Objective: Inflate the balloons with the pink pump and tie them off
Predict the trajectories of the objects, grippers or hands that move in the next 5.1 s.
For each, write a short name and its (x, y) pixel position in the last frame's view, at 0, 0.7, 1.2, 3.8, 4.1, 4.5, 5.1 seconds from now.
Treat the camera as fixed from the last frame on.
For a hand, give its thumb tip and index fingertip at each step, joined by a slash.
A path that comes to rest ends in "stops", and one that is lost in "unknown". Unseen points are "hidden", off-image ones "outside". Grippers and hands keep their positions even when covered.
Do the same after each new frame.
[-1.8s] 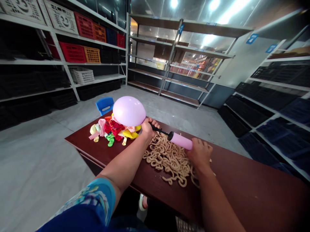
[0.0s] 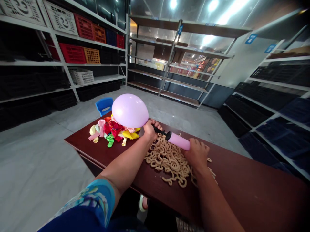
lilac balloon: (130, 111) (125, 109) (130, 107) (227, 135) (229, 132) (229, 132) (150, 104)
pink hand pump: (179, 141) (185, 143) (178, 140) (216, 171) stops
left hand: (155, 122)/(152, 124) (150, 120)/(148, 121) (156, 121)/(152, 122) (185, 158)/(184, 155) (191, 145)/(186, 151) (189, 142)/(187, 149) (156, 117)/(157, 120)
right hand: (187, 147)/(189, 143) (193, 149)/(194, 146) (186, 147)/(189, 144) (183, 143)/(179, 139) (189, 140)/(188, 138) (189, 141)/(188, 137) (175, 153)/(177, 156)

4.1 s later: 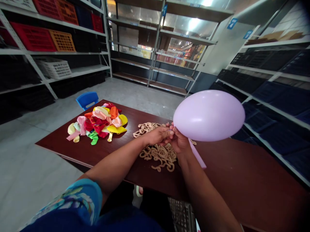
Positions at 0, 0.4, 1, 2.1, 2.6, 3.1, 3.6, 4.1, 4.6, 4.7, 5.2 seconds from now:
lilac balloon: (209, 115) (209, 116) (133, 94) (172, 100) (177, 106) (179, 110) (179, 107) (159, 101) (169, 95) (158, 97) (181, 106)
piece of beige cord: hidden hidden hidden (171, 126) (175, 121) (176, 121) (174, 122) (160, 106) (143, 112) (148, 113) (157, 119)
left hand: (175, 132)/(171, 138) (174, 130)/(172, 136) (141, 108)/(142, 111) (162, 120)/(162, 124) (164, 124)/(166, 128) (166, 125)/(166, 129) (162, 121)/(160, 126) (153, 116)/(153, 121) (154, 116)/(154, 120) (154, 114)/(152, 117) (161, 121)/(157, 123)
right hand: (173, 128)/(173, 126) (173, 128)/(173, 124) (162, 141)/(165, 144) (177, 129)/(176, 132) (184, 129)/(182, 131) (187, 128)/(183, 130) (188, 123)/(185, 126) (169, 96)/(165, 95) (135, 100)/(135, 90) (158, 108)/(155, 113) (155, 126)/(155, 119)

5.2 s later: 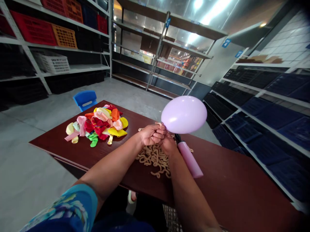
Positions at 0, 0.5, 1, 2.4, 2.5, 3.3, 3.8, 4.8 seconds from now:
lilac balloon: (184, 115) (176, 114) (170, 114) (169, 110) (168, 109) (168, 112) (169, 112) (172, 120)
piece of beige cord: (160, 125) (158, 128) (159, 129) (165, 130) (164, 130) (162, 130) (167, 131) (169, 133)
right hand: (158, 132)/(157, 125) (162, 130)/(161, 132) (162, 132)/(159, 131) (167, 129)/(168, 131) (167, 129)/(168, 130) (165, 130)/(164, 128) (173, 129)/(173, 130) (172, 129)/(172, 129)

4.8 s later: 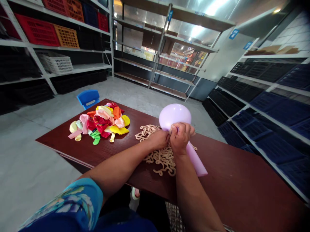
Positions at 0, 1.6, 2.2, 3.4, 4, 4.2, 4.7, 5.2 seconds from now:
pink hand pump: (194, 157) (194, 157) (194, 157) (191, 155) (170, 151) (170, 150) (167, 146) (160, 136)
orange balloon: (117, 112) hidden (158, 124) (143, 124) (139, 120) (139, 120) (136, 117) (131, 116)
left hand: (171, 135)/(168, 138) (122, 108)/(121, 107) (156, 115)/(156, 116) (145, 114)/(145, 115) (141, 114)/(140, 112) (142, 113)/(140, 112) (145, 114)/(143, 113) (138, 109)/(140, 112)
right hand: (175, 127)/(174, 126) (167, 128)/(167, 122) (156, 132)/(159, 126) (185, 145)/(190, 139) (176, 161)/(178, 146) (174, 159)/(176, 145) (171, 155)/(172, 141) (164, 142)/(166, 129)

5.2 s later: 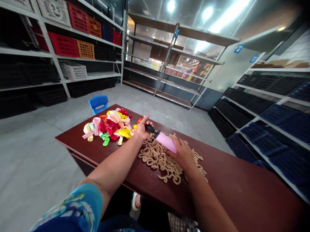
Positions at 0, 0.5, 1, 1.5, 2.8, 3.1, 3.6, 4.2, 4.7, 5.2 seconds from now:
pink hand pump: (166, 142) (170, 141) (183, 141) (177, 141) (181, 139) (188, 142) (178, 139) (181, 140) (185, 139) (176, 138)
orange balloon: (139, 121) (142, 123) (141, 123) (136, 115) (132, 107) (128, 110) (137, 111) (137, 115) (125, 109) (137, 110)
left hand: (146, 115)/(148, 118) (154, 120)/(154, 120) (157, 118)/(154, 120) (155, 120)/(151, 122) (154, 118)/(149, 120) (150, 117)/(146, 119) (159, 122)/(155, 124) (160, 124)/(156, 126) (149, 116)/(145, 118) (158, 122)/(154, 124)
right hand: (169, 149)/(172, 136) (173, 147)/(176, 139) (185, 146)/(189, 143) (182, 146)/(185, 143) (185, 144)/(187, 141) (194, 145)/(194, 143) (183, 143)/(185, 139) (187, 144)/(189, 140) (191, 141)/(192, 137) (180, 142)/(183, 139)

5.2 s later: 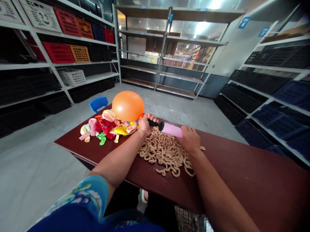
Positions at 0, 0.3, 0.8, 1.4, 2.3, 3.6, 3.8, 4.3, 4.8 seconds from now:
pink hand pump: (172, 130) (183, 130) (170, 130) (181, 129) (181, 129) (177, 129) (186, 130) (175, 129) (184, 131)
orange balloon: (128, 106) (117, 104) (123, 99) (119, 86) (120, 93) (126, 95) (115, 95) (126, 99) (119, 101)
left hand: (152, 116)/(148, 119) (145, 113)/(141, 114) (151, 114)/(147, 115) (148, 101)/(144, 103) (149, 106)/(145, 108) (153, 110)/(150, 112) (147, 107)/(143, 108) (156, 111)/(152, 113) (150, 109)/(146, 110)
right hand: (179, 134)/(181, 131) (190, 135)/(191, 130) (175, 135)/(178, 132) (187, 134)/(188, 131) (186, 134)/(188, 130) (183, 135)/(185, 131) (192, 135)/(192, 132) (180, 135)/(183, 131) (190, 136)/(192, 132)

